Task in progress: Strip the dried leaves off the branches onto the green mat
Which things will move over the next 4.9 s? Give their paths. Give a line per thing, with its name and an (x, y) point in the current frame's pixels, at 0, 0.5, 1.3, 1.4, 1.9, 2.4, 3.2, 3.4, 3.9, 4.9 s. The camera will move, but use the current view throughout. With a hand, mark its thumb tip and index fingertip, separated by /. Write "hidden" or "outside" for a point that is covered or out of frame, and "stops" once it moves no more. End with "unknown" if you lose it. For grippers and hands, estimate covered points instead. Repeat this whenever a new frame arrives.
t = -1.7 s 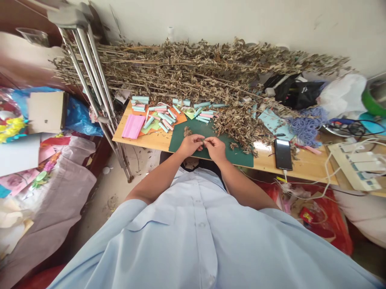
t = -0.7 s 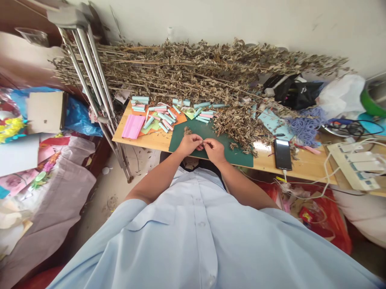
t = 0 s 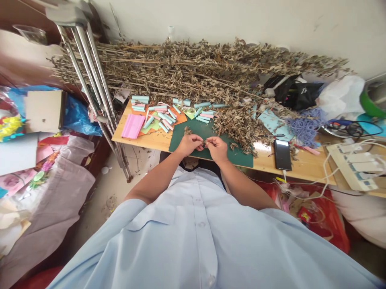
left hand: (203, 143)/(203, 142) (204, 142)/(203, 139) (205, 142)/(204, 141) (204, 143)/(204, 142) (203, 143)/(203, 142) (203, 141)/(203, 140) (202, 141)/(204, 138) (202, 140)/(203, 137) (198, 137)/(198, 135) (198, 138)/(198, 136)
right hand: (206, 141)/(207, 140) (205, 142)/(204, 141) (205, 143)/(206, 140) (205, 143)/(206, 140) (207, 141)/(208, 138) (204, 143)/(202, 142) (206, 142)/(205, 142) (206, 141)/(205, 140) (204, 141)/(203, 141) (221, 135)/(219, 130)

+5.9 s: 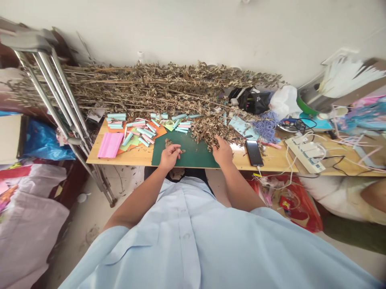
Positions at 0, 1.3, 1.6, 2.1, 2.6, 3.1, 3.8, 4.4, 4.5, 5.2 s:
small dried leafy sprig: hidden hidden hidden hidden hidden hidden (196, 146) (195, 151) (195, 151) (184, 152)
left hand: (180, 149)/(181, 147) (181, 150)/(181, 147) (181, 151)/(181, 147) (181, 151)/(181, 148) (182, 151)/(182, 148) (182, 152)/(182, 148) (182, 152)/(182, 149) (183, 152)/(183, 149) (183, 152)/(184, 150) (185, 153)/(185, 155)
right hand: (215, 146)/(215, 136) (201, 144)/(200, 136) (198, 147)/(195, 144) (199, 145)/(197, 145) (195, 150)/(193, 147) (194, 143)/(194, 143) (198, 145)/(197, 145) (199, 148)/(200, 147) (197, 148)/(198, 146) (185, 151)/(185, 147)

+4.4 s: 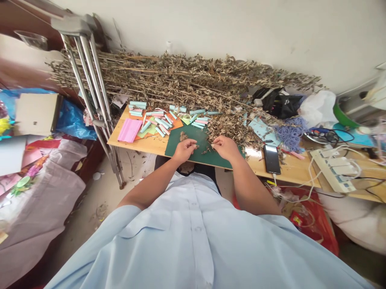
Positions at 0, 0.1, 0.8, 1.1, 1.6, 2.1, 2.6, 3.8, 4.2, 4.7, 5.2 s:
small dried leafy sprig: (209, 148) (209, 147) (198, 146) (198, 146) (201, 149) (197, 146) stops
left hand: (196, 146)/(197, 144) (197, 147)/(198, 145) (198, 147)/(198, 150) (199, 148)/(198, 152) (198, 147)/(197, 153) (196, 143)/(196, 148) (196, 143)/(198, 144) stops
right hand: (213, 145)/(214, 144) (212, 144)/(212, 143) (200, 145)/(199, 142) (199, 145)/(199, 148) (203, 143)/(203, 147) (200, 153)/(200, 156) (205, 154)/(205, 149) (199, 146)/(199, 147) (197, 145)/(198, 146) (198, 146)/(195, 144) (198, 147)/(196, 149)

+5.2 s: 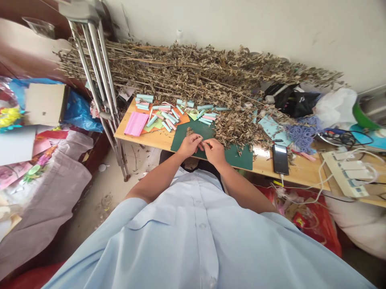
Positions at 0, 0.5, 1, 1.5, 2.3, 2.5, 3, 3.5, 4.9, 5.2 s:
right hand: (204, 143)/(202, 145) (206, 143)/(204, 145) (207, 142)/(204, 144) (206, 140)/(201, 140) (205, 148)/(203, 150) (202, 156)/(202, 157) (205, 141)/(203, 143) (205, 141)/(205, 142) stops

